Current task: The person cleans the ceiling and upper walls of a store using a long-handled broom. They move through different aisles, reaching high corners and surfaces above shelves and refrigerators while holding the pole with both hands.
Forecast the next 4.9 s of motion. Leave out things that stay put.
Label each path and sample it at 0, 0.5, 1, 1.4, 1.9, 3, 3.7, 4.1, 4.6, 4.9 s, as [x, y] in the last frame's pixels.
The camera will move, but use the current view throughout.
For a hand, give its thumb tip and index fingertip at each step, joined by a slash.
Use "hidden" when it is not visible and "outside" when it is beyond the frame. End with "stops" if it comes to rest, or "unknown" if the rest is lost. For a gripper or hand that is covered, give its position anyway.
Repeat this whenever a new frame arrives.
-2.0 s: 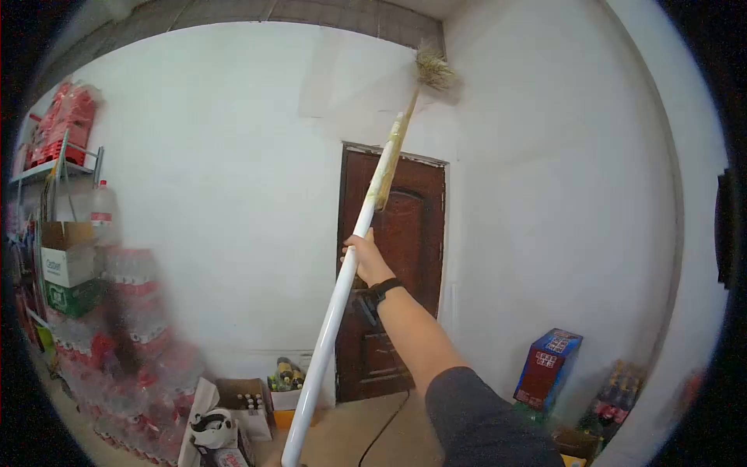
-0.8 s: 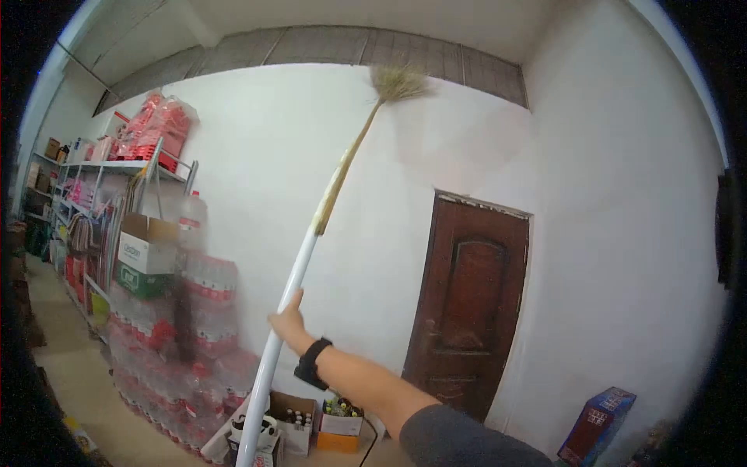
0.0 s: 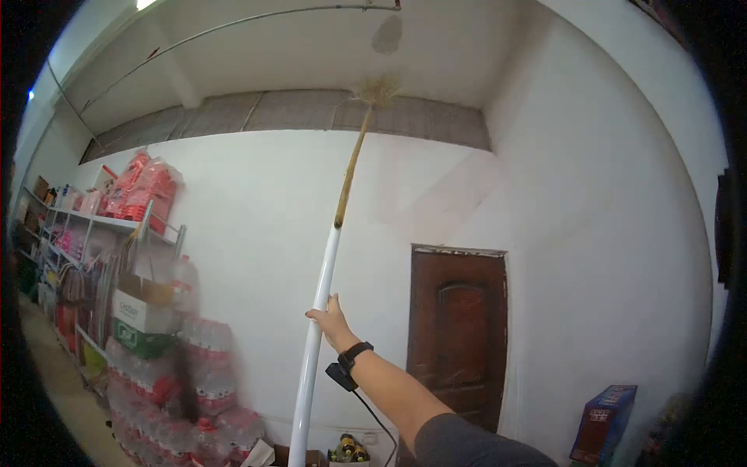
straw broom with long white pole: hidden [380, 202] [461, 177] [575, 181] [636, 175] [517, 220] [490, 278] [498, 255] stops

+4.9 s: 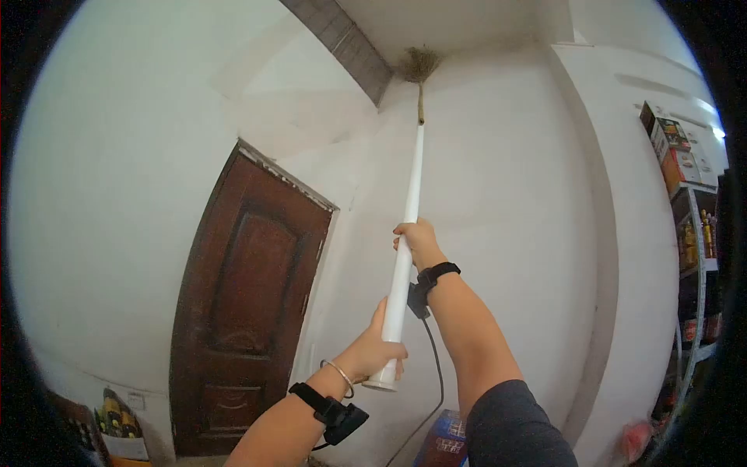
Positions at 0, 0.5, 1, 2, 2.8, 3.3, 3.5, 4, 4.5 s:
straw broom with long white pole: [413, 196] [410, 208] [408, 206] [352, 194] [324, 207] [324, 176] [332, 162] [316, 119] [176, 4]
left hand: [406, 354]/[389, 298] [390, 371]/[384, 318] [366, 368]/[372, 321] [308, 367]/[304, 320] [290, 374]/[272, 330] [303, 380]/[282, 352] [310, 376]/[302, 349] [266, 393]/[268, 354] [72, 344]/[82, 295]
right hand: [396, 229]/[403, 224] [402, 247]/[410, 238] [402, 252]/[413, 240] [348, 227]/[357, 227] [302, 239]/[306, 242] [294, 199]/[292, 202] [297, 173]/[293, 177] [274, 140]/[274, 143] [148, 45]/[154, 53]

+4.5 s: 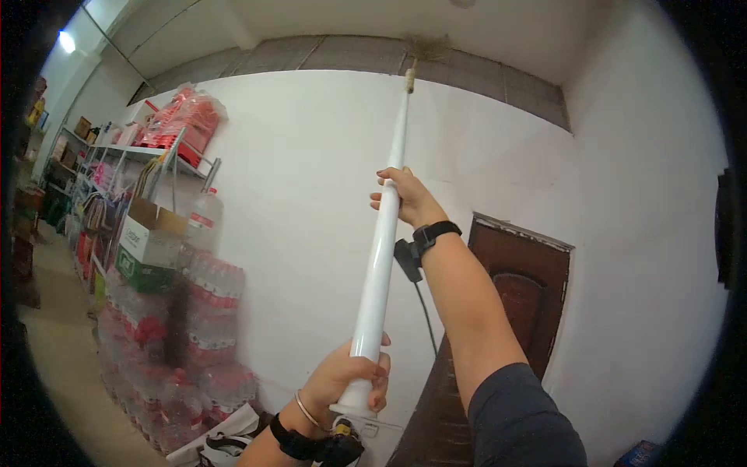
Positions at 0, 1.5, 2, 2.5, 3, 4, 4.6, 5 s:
straw broom with long white pole: [397, 154] [251, 192] [242, 169] [171, 139] [165, 149] [118, 142] [111, 135] [112, 130]
left hand: [376, 369]/[386, 343] [233, 269]/[234, 270] [206, 262]/[210, 242] [129, 212]/[140, 202] [130, 215]/[138, 202] [89, 193]/[97, 187] [87, 174]/[93, 171] [92, 164]/[96, 162]
right hand: [381, 177]/[386, 179] [261, 190]/[264, 188] [234, 188]/[243, 189] [172, 159]/[184, 159] [165, 165]/[171, 167] [122, 150]/[127, 152] [119, 139]/[123, 141] [118, 134]/[124, 134]

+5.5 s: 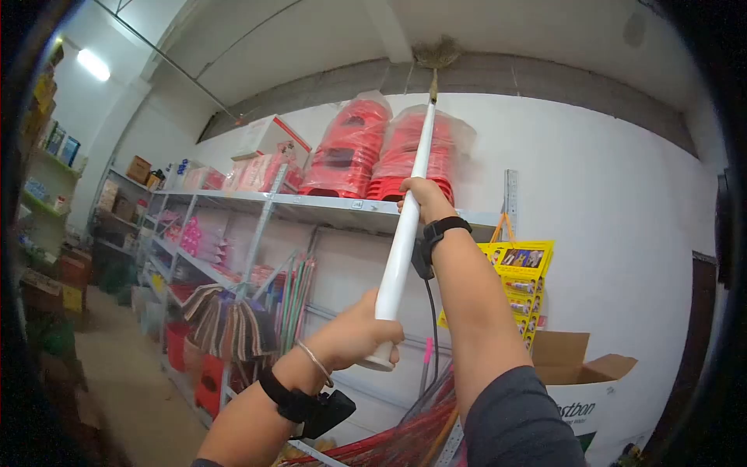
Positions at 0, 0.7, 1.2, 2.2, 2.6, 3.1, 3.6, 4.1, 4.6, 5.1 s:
straw broom with long white pole: [421, 163] [466, 172] [440, 180] [306, 224] [289, 202] [233, 203] [231, 211] [228, 211] [206, 183] [199, 190]
left hand: [405, 336]/[399, 310] [430, 354]/[433, 315] [383, 370]/[387, 331] [253, 440]/[252, 404] [218, 444]/[213, 418] [184, 451]/[177, 430] [194, 357]/[192, 340] [212, 284]/[214, 276] [182, 239]/[186, 237] [177, 237]/[182, 233]
right hand: [403, 186]/[409, 189] [456, 192]/[461, 195] [426, 205]/[434, 205] [305, 252]/[307, 257] [253, 272]/[263, 272] [199, 287]/[206, 288] [234, 227]/[239, 225] [235, 214]/[237, 216] [212, 189]/[220, 187] [206, 196]/[219, 190]

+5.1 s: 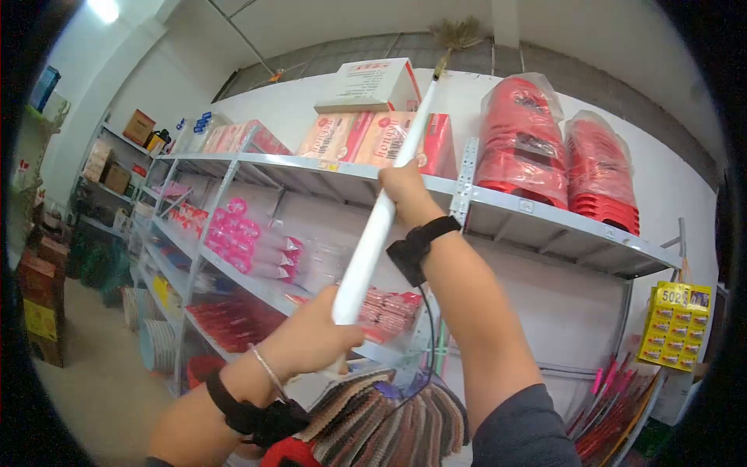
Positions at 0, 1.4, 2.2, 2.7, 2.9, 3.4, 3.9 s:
straw broom with long white pole: [407, 152] [213, 89] [153, 143] [182, 159] [184, 146] [181, 144] [157, 137]
left hand: [363, 333]/[355, 302] [145, 184]/[172, 163] [115, 189]/[131, 175] [148, 205]/[162, 191] [153, 202]/[169, 192] [144, 196]/[152, 192] [124, 188]/[132, 185]
right hand: [386, 172]/[412, 162] [234, 107]/[246, 110] [174, 141]/[178, 140] [203, 149]/[209, 152] [196, 150]/[202, 151] [192, 150]/[202, 149] [173, 143]/[178, 144]

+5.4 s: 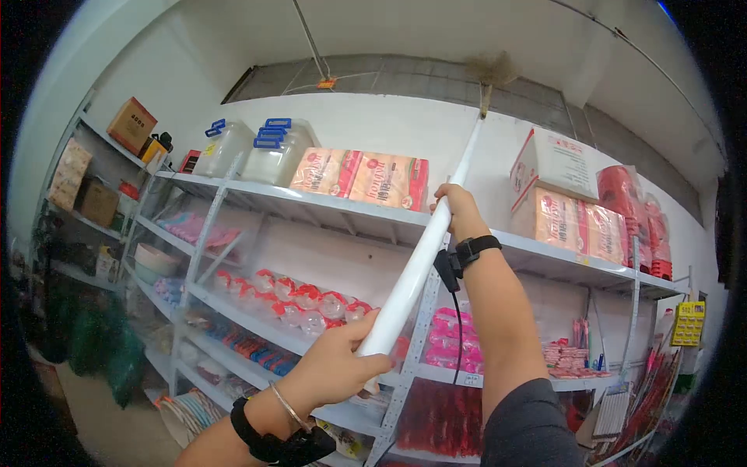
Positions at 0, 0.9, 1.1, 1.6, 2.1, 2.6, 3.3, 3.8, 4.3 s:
straw broom with long white pole: [459, 176] [453, 185] [458, 205] [413, 199] [328, 202] [338, 210] [451, 231] [544, 266] [564, 269]
left hand: [394, 365]/[391, 315] [374, 409]/[356, 353] [379, 431]/[367, 381] [352, 417]/[335, 370] [274, 427]/[260, 377] outside/[230, 424] [378, 462]/[376, 432] [492, 447]/[483, 414] [527, 429]/[509, 402]
right hand: [437, 192]/[439, 193] [432, 202]/[432, 207] [431, 227]/[431, 231] [392, 220]/[393, 226] [308, 222]/[311, 227] [305, 246]/[310, 248] [417, 255]/[417, 260] [514, 418]/[504, 374] unknown

